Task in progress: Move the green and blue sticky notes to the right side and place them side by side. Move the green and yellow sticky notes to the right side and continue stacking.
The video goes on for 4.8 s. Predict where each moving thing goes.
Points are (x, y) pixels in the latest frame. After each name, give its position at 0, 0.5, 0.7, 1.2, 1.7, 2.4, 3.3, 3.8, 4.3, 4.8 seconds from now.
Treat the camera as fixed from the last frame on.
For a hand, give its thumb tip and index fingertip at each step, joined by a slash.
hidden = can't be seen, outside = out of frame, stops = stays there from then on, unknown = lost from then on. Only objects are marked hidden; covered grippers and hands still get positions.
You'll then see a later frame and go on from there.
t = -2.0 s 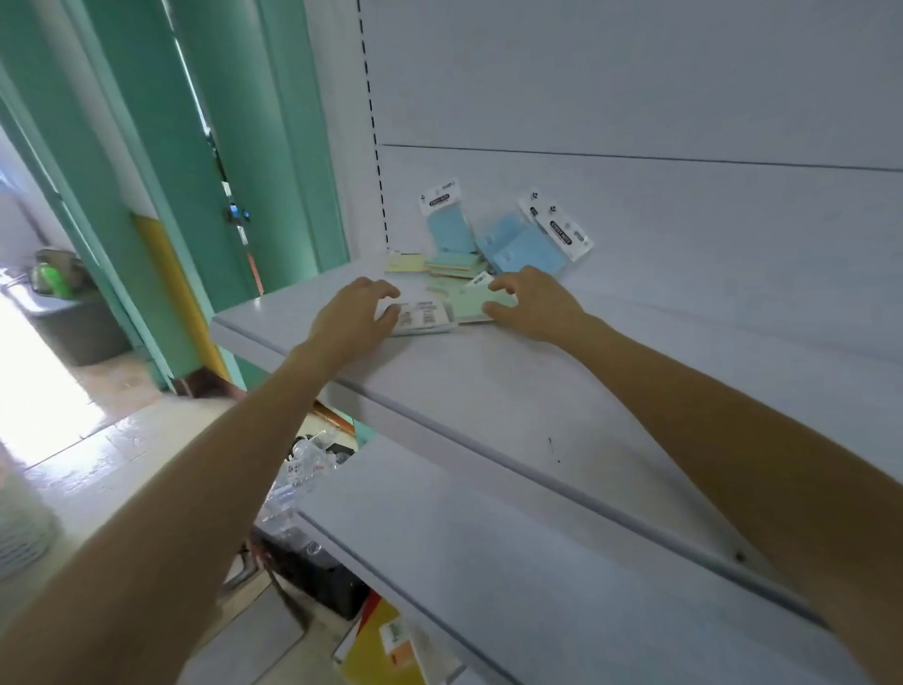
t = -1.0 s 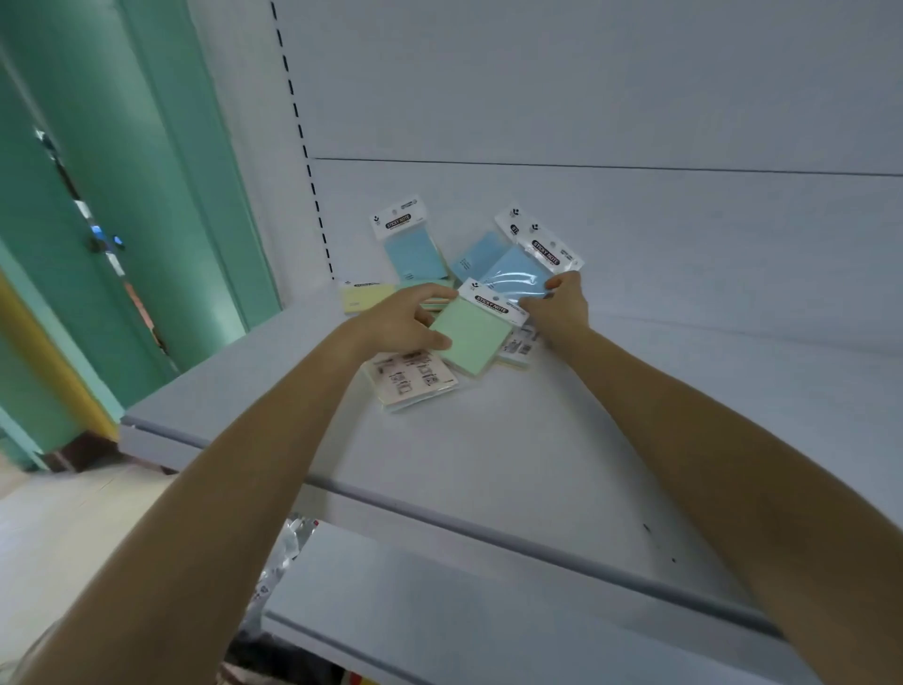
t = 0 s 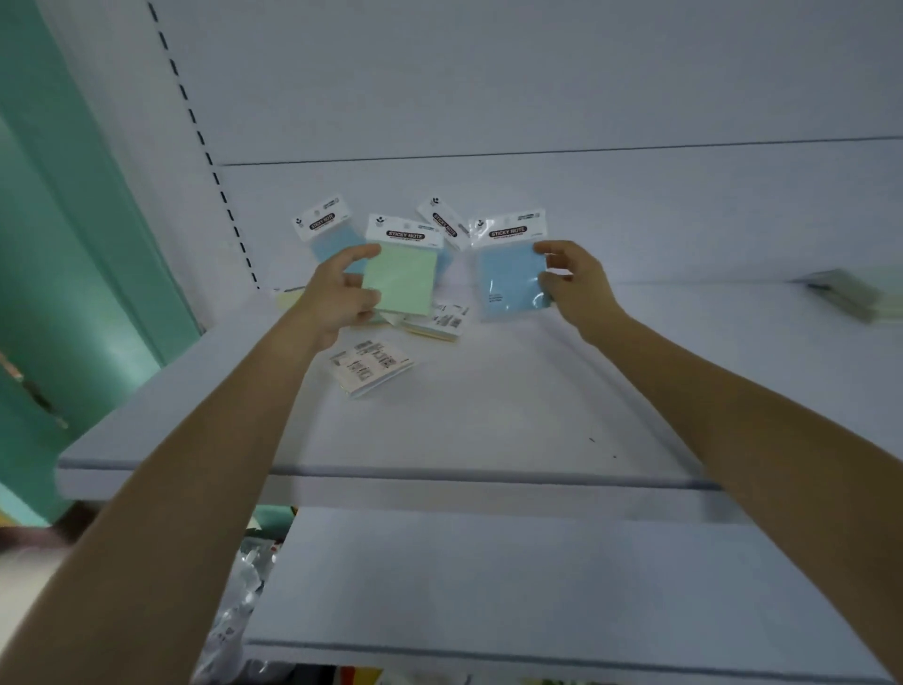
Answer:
green sticky note pack: (401, 273) (654, 271) (804, 284) outside outside outside stops
blue sticky note pack: (511, 270) (765, 298) outside outside outside outside outside stops
left hand: (384, 298)/(387, 252) (628, 293)/(610, 243) (773, 307)/(746, 252) outside outside/(874, 226) (892, 274)/(862, 264) (784, 311)/(734, 281) (470, 348)/(435, 319) (304, 315)/(281, 300) (325, 278)/(312, 273)
right hand: (552, 279)/(538, 251) (825, 308)/(806, 277) outside outside outside outside outside (592, 361)/(570, 344) (408, 336)/(417, 294) (410, 338)/(424, 304)

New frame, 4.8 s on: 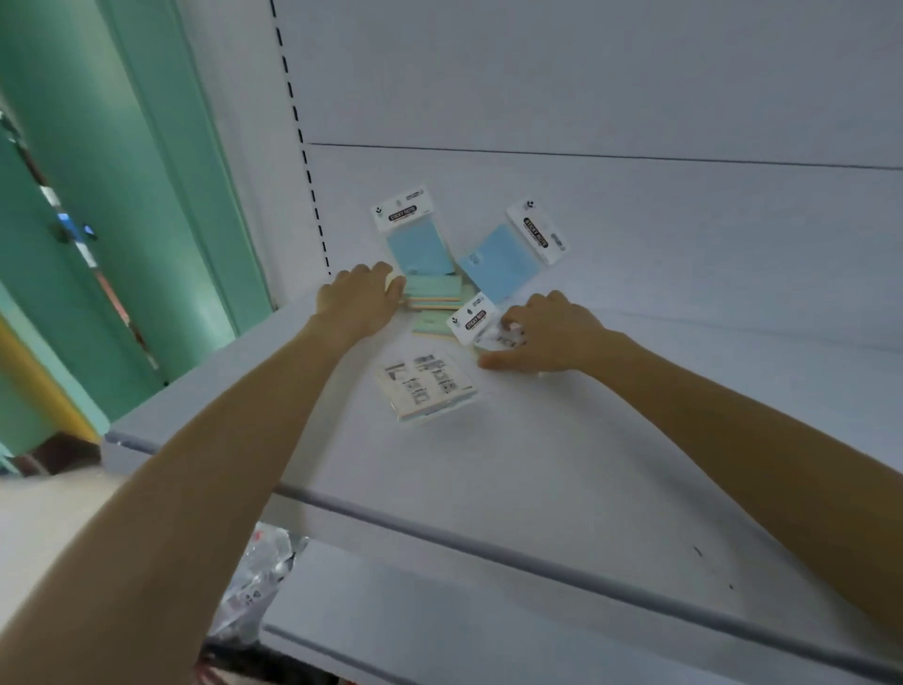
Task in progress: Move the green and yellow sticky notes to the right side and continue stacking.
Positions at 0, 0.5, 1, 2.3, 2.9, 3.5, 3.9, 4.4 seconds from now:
green sticky note pack: (433, 287) (436, 289) (431, 304) outside outside outside outside outside
yellow sticky note pack: (499, 335) (538, 292) (533, 317) outside outside outside outside outside
left hand: (397, 278)/(385, 270) (426, 292)/(412, 265) (417, 295)/(431, 268) outside/(882, 299) outside outside outside outside
right hand: (479, 360)/(500, 321) (561, 274)/(557, 269) (560, 319)/(546, 285) outside outside outside outside outside

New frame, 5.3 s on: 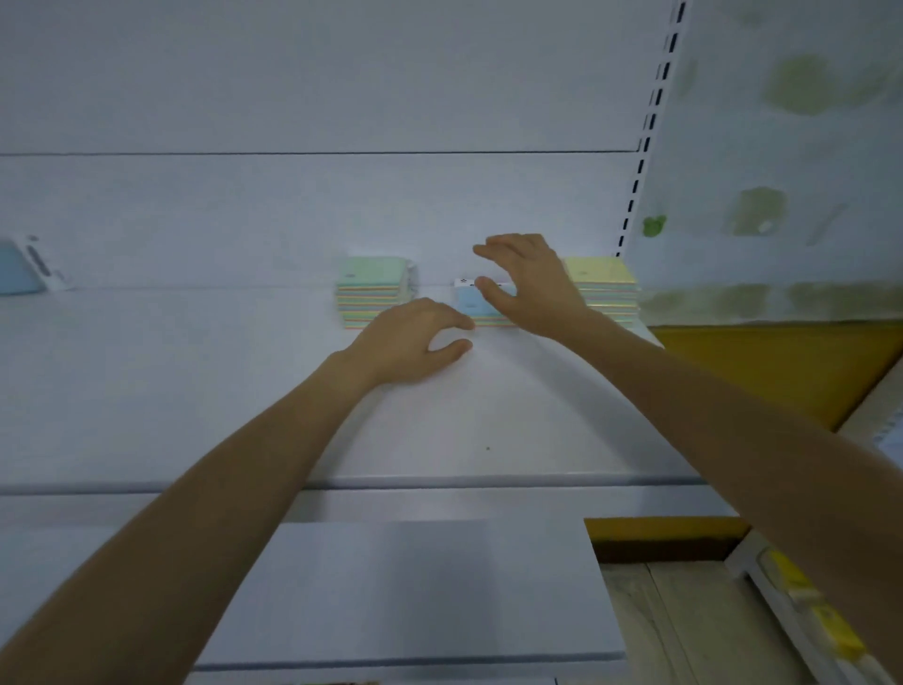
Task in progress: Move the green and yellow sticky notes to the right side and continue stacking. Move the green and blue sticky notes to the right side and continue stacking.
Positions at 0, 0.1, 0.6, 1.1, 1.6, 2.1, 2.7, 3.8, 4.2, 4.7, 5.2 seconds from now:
green sticky note pack: outside outside outside outside outside outside outside (2, 280) (130, 261) (330, 230) (385, 264)
blue sticky note pack: (17, 267) (17, 267) (17, 267) (17, 267) outside (30, 256) (98, 303) (119, 321) (220, 285) (413, 317) (505, 284)
left hand: (467, 340)/(473, 321) (405, 338)/(413, 320) outside/(14, 332) outside outside outside outside (1, 275)/(11, 252) (127, 254)/(131, 231) (317, 224)/(316, 194) (367, 252)/(368, 252)
right hand: (480, 279)/(479, 248) (427, 290)/(423, 258) (76, 331)/(81, 293) outside outside (31, 248)/(19, 208) (92, 290)/(105, 268) (134, 317)/(122, 295) (252, 302)/(223, 263) (448, 332)/(423, 293) (521, 304)/(529, 266)

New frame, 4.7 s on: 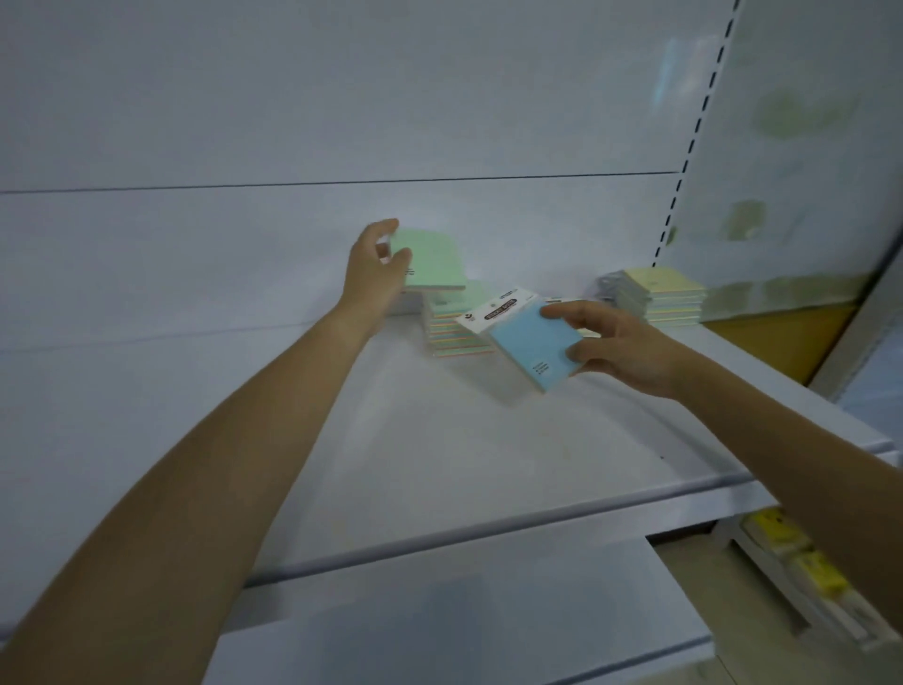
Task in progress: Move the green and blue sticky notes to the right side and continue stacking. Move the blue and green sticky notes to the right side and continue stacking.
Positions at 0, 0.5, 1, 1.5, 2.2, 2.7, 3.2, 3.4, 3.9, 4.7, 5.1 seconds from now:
green sticky note pack: (427, 260) (465, 290) (450, 294) stops
blue sticky note pack: (533, 340) (599, 300) (558, 299) (556, 309) stops
green sticky note pack: outside outside outside outside outside outside outside outside outside (11, 365) (16, 366)
left hand: (406, 255)/(394, 224) (443, 280)/(433, 279) (554, 348)/(553, 341) (554, 384)/(547, 352) (391, 373)/(386, 353) outside outside outside outside outside outside
right hand: (566, 351)/(544, 316) (618, 317)/(614, 282) (577, 305)/(577, 283) (556, 329)/(568, 304) (411, 303)/(394, 268) (31, 406)/(25, 365) outside outside outside (17, 359)/(13, 335) (16, 362)/(18, 339)

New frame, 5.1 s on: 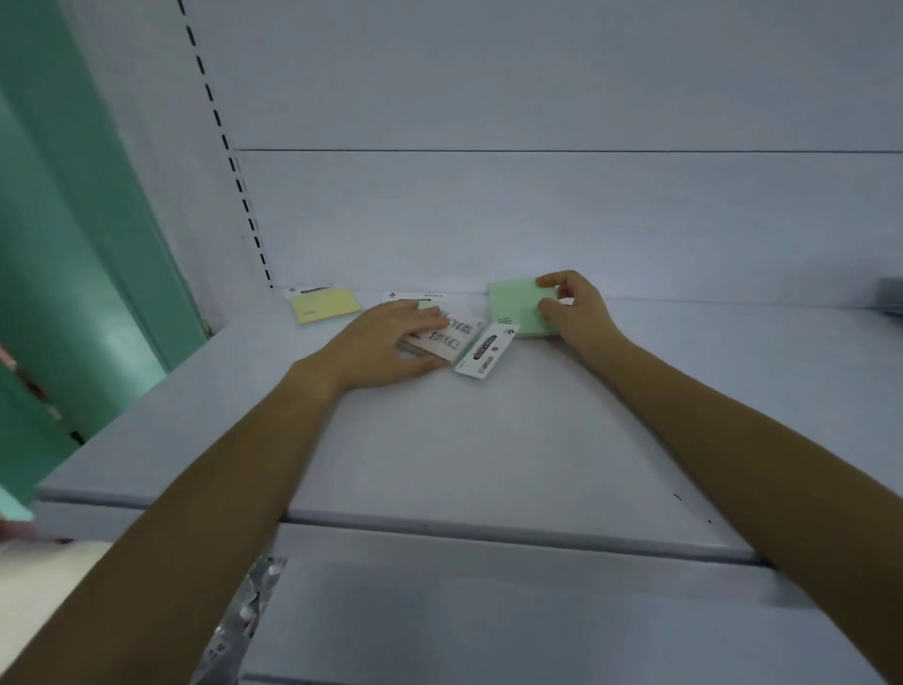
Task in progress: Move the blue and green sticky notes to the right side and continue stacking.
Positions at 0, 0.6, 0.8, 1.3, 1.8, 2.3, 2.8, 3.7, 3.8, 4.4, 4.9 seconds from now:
blue sticky note pack: (454, 338) (439, 288) (489, 277) (823, 296) outside outside outside outside outside stops
green sticky note pack: (522, 308) (544, 307) (620, 309) outside outside outside stops
left hand: (436, 362)/(445, 319) (397, 268)/(405, 256) (450, 266)/(460, 243) (793, 286)/(785, 255) (882, 274)/(861, 246) outside/(890, 217) outside outside outside outside/(896, 290) (541, 363)/(485, 340)
right hand: (545, 304)/(536, 285) (573, 327)/(563, 281) (658, 331)/(648, 274) outside outside outside outside outside outside outside (621, 382)/(592, 340)

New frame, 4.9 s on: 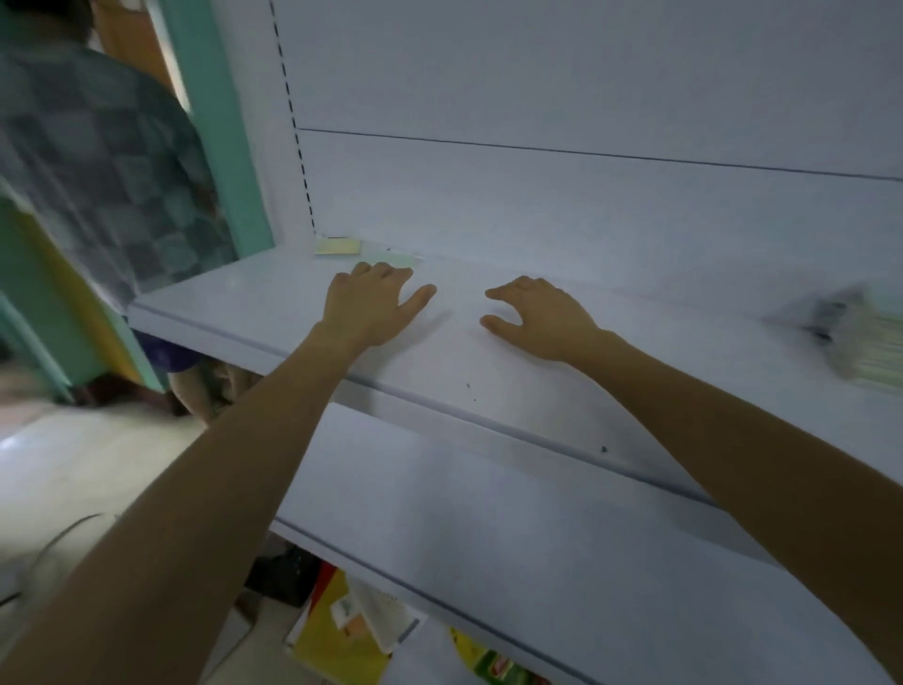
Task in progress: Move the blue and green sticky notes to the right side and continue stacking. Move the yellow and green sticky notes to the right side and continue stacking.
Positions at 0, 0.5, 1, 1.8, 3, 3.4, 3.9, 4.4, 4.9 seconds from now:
green sticky note pack: (394, 261) (394, 261) (384, 266) (406, 264) (612, 319) outside outside outside outside
yellow sticky note pack: (337, 246) (337, 246) (344, 245) (354, 256) (532, 278) (719, 311) (784, 255) (847, 245) outside
left hand: (420, 288)/(401, 272) (329, 249)/(321, 242) (336, 249)/(335, 245) (349, 255)/(336, 256) (504, 278)/(522, 244) (687, 313)/(687, 266) (767, 259)/(755, 222) (843, 249)/(827, 211) outside
right hand: (476, 315)/(479, 288) (387, 263)/(390, 247) (387, 261)/(398, 274) (401, 265)/(423, 254) (659, 348)/(657, 308) outside outside outside outside

